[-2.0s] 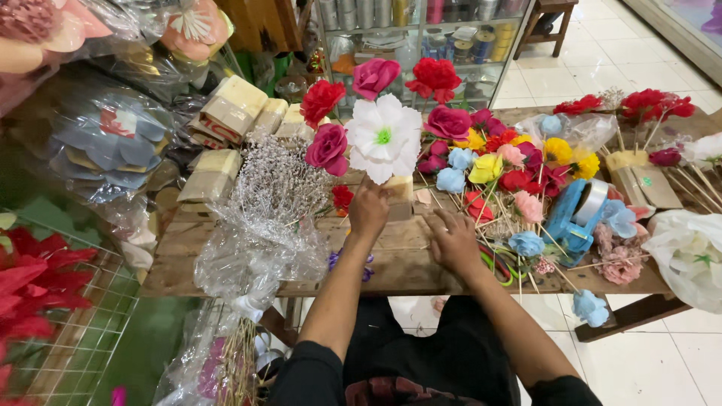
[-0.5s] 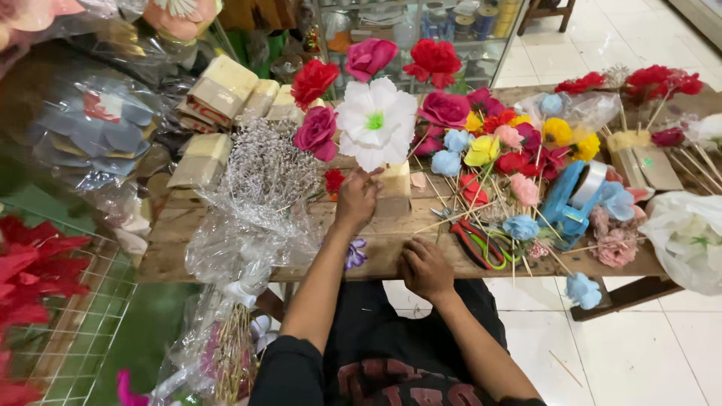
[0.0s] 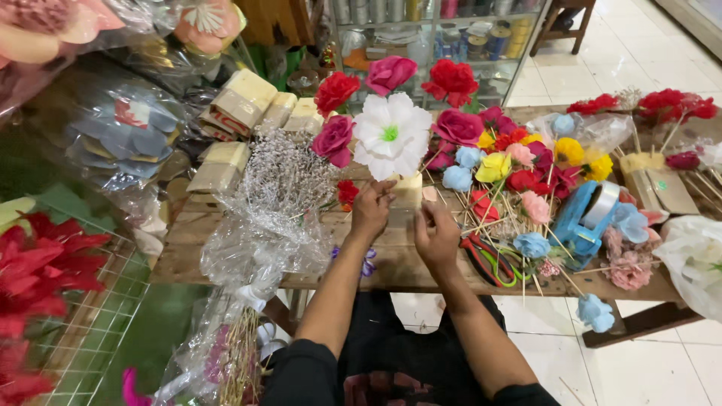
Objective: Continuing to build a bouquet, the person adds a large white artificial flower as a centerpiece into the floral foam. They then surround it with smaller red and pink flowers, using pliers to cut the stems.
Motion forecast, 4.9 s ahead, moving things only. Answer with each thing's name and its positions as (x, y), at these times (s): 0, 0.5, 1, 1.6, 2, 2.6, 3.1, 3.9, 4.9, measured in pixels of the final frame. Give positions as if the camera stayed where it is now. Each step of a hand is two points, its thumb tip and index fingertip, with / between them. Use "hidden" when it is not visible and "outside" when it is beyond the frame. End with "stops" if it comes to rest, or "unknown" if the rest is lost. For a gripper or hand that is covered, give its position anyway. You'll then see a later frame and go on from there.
pink carnation on a wooden stick: (535, 208) (535, 208) (535, 208) (535, 208) (535, 208) (535, 208) (535, 208) (507, 216) (446, 222)
left hand: (401, 198)/(402, 184) (394, 199)/(399, 188) (387, 198)/(395, 187) (389, 200)/(396, 190) (392, 198)/(398, 189) (391, 206)/(401, 188) (395, 207)/(397, 188) (391, 209)/(392, 194) (382, 215)/(394, 201)
right hand: (418, 215)/(422, 208) (397, 157)/(403, 161) (382, 158)/(398, 142) (389, 157)/(397, 160) (419, 265)/(412, 251) (499, 355)/(487, 342) (490, 379)/(498, 363) (446, 242)/(451, 244) (420, 211)/(424, 216)

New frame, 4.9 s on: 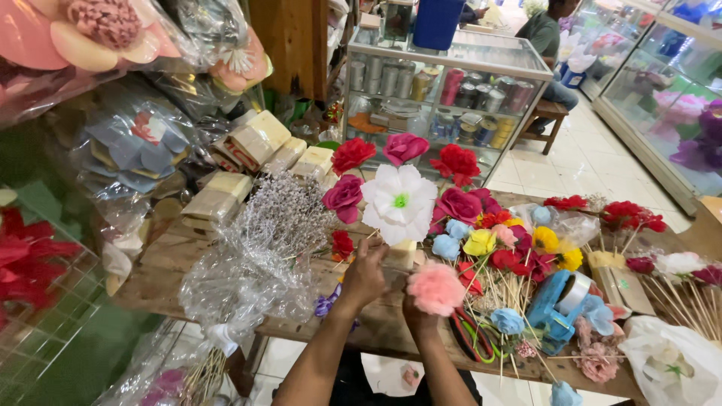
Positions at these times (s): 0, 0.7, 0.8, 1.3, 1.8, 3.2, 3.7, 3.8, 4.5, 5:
pink carnation on a wooden stick: (435, 289) (497, 179) (514, 184) (546, 196) (522, 173) (357, 240) (340, 233) (340, 232) (334, 231) (339, 229)
red-handled cutting pliers: (466, 332) (466, 332) (466, 332) (466, 332) (466, 332) (458, 312) (460, 339) (447, 361) (430, 362) (431, 354)
left hand: (378, 272)/(391, 260) (385, 275)/(390, 256) (386, 274)/(390, 255) (388, 276)/(390, 258) (387, 276)/(391, 260) (405, 284)/(401, 287) (394, 281)/(393, 291) (394, 279)/(394, 289) (389, 274)/(389, 288) (394, 276)/(391, 294)
right hand: (414, 274)/(417, 279) (461, 227)/(466, 228) (459, 230)/(467, 231) (465, 219)/(466, 217) (432, 235)/(430, 230) (456, 341)/(468, 327) (446, 350)/(451, 352) (438, 375)/(436, 370) (429, 386)/(428, 362) (427, 383)/(425, 364)

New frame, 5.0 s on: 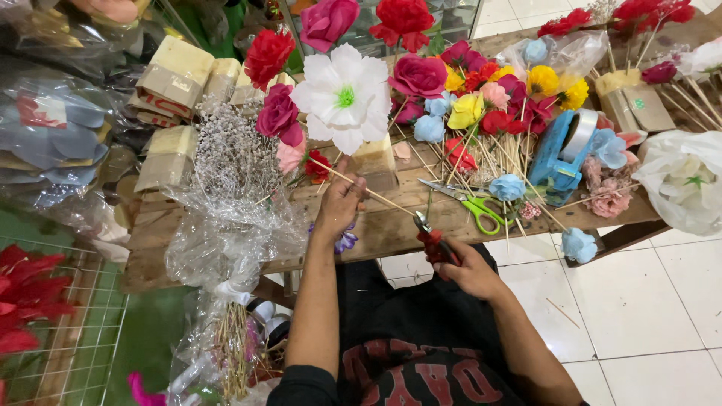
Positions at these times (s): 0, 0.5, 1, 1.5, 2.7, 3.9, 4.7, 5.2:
pink carnation on a wooden stick: (291, 155) (293, 154) (301, 153) (324, 167) (511, 27) (496, 21) (559, 60) (442, 125)
red-handled cutting pliers: (434, 244) (432, 247) (435, 217) (446, 208) stops
left hand: (367, 186)/(371, 205) (367, 189)/(370, 207) (374, 190)/(372, 206) (396, 194)/(390, 211) (392, 202)/(368, 164) (389, 203)/(366, 165) (388, 200)/(369, 164) (391, 199)/(372, 161)
right hand: (432, 275)/(427, 257) (428, 273)/(428, 270) (433, 231)/(453, 219) (401, 220)/(403, 215) (402, 121)/(400, 119) (400, 129)/(396, 128) (423, 125)/(420, 122) (412, 214)/(411, 215)

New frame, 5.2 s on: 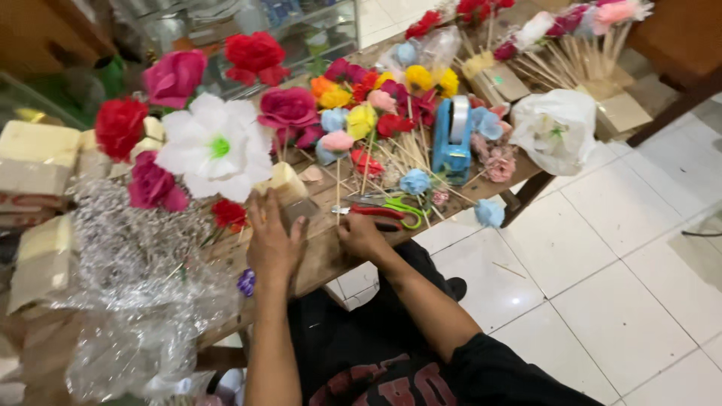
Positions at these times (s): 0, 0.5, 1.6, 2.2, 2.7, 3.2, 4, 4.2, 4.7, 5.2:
white lily with a yellow-green center: (553, 132) (553, 132) (333, 201) (312, 200) (308, 205) (307, 206) (305, 210) (306, 209) (310, 204) (310, 204)
bare wooden skewer: hidden hidden hidden hidden hidden hidden hidden hidden (426, 215) (319, 248)
light blue flower on a wooden stick: (414, 182) (414, 182) (414, 182) (409, 183) (419, 174) (426, 158) (417, 163) stops
left hand: (304, 227)/(272, 196) (300, 225)/(271, 197) (299, 214)/(301, 220) (300, 222)/(293, 220) (301, 227)/(295, 230) (302, 228)/(296, 233) (302, 229)/(294, 233) (303, 228)/(294, 233) (302, 226)/(296, 226) (299, 227)/(293, 227)
right hand: (334, 233)/(334, 233) (510, 166)/(505, 159) (328, 223)/(343, 211) (412, 167)/(410, 159) (398, 199)/(407, 189) (408, 190)/(414, 192) (385, 191)/(387, 191) (441, 213)/(449, 219) (447, 232)/(451, 234) (306, 233)/(311, 218)

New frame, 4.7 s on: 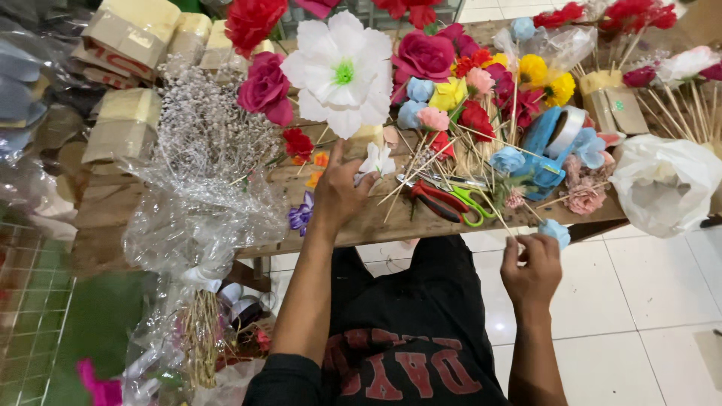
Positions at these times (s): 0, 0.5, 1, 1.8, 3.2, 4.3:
bare wooden skewer: (500, 217) (387, 209) (387, 216) (390, 207) (388, 205) (431, 214)
right hand: (516, 242)/(520, 244) (379, 190)/(390, 177) (384, 175)/(383, 171) (379, 183)/(369, 183) (381, 183)/(376, 188) (381, 181)/(383, 180)

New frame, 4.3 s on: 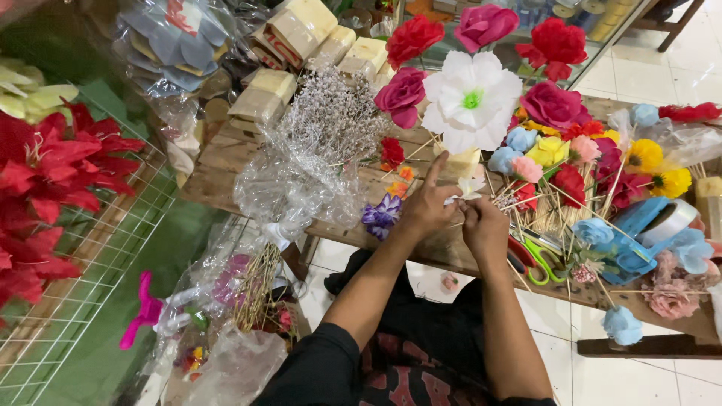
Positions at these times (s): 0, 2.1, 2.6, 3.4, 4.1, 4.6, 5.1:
red-handled cutting pliers: (519, 254) (519, 254) (519, 254) (519, 254) (519, 254) (519, 254) (493, 232)
white lily with a yellow-green center: (467, 189) hidden (495, 190) (650, 125) (566, 62) (430, 128) (436, 99)
large white flower with a green center: (472, 100) (472, 100) (472, 100) (443, 74) (433, 53) (469, 58) (469, 58)
floral foam block holding red and magenta flowers: (458, 166) (458, 166) (458, 166) (443, 159) (438, 164) (451, 154) (451, 154)
bare wooden skewer: (502, 255) hidden (534, 254) (541, 145) (494, 116) (459, 171) (455, 167)
left hand: (458, 211)/(463, 204) (439, 186)/(436, 154) (473, 207)/(450, 171) (454, 188)/(447, 146) (458, 173)/(434, 138) (462, 183)/(458, 164) (466, 169)/(464, 174)
right hand: (463, 209)/(464, 209) (502, 228)/(504, 228) (551, 307)/(552, 298) (494, 145)/(489, 150) (469, 127)/(466, 128) (466, 189)/(464, 187) (485, 257)/(494, 244)

